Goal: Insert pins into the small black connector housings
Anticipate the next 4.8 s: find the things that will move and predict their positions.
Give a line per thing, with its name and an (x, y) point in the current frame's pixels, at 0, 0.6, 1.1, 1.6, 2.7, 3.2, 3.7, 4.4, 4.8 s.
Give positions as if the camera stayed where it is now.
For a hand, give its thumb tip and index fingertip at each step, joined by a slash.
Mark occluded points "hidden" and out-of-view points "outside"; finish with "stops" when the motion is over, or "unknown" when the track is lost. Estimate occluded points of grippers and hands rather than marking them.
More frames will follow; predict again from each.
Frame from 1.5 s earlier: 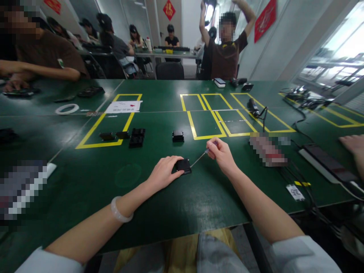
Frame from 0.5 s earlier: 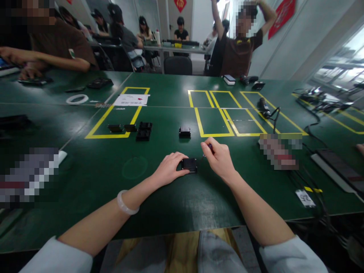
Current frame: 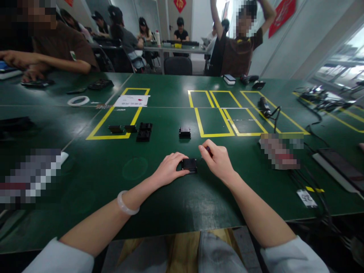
small black connector housing: (189, 165) (187, 163) (187, 163) (186, 163) (181, 159) stops
small thin screwdriver: (206, 152) (202, 150) (196, 151) (196, 151) (190, 150) (192, 150) (190, 150) stops
left hand: (190, 171)/(189, 161) (188, 169)/(187, 160) (187, 168)/(187, 159) (187, 168)/(186, 160) (181, 165)/(181, 156) stops
right hand: (200, 147)/(203, 154) (193, 147)/(197, 151) (188, 147)/(193, 150) (190, 147)/(192, 148) (185, 143)/(186, 143) (187, 144)/(191, 144) (186, 147)/(187, 147) stops

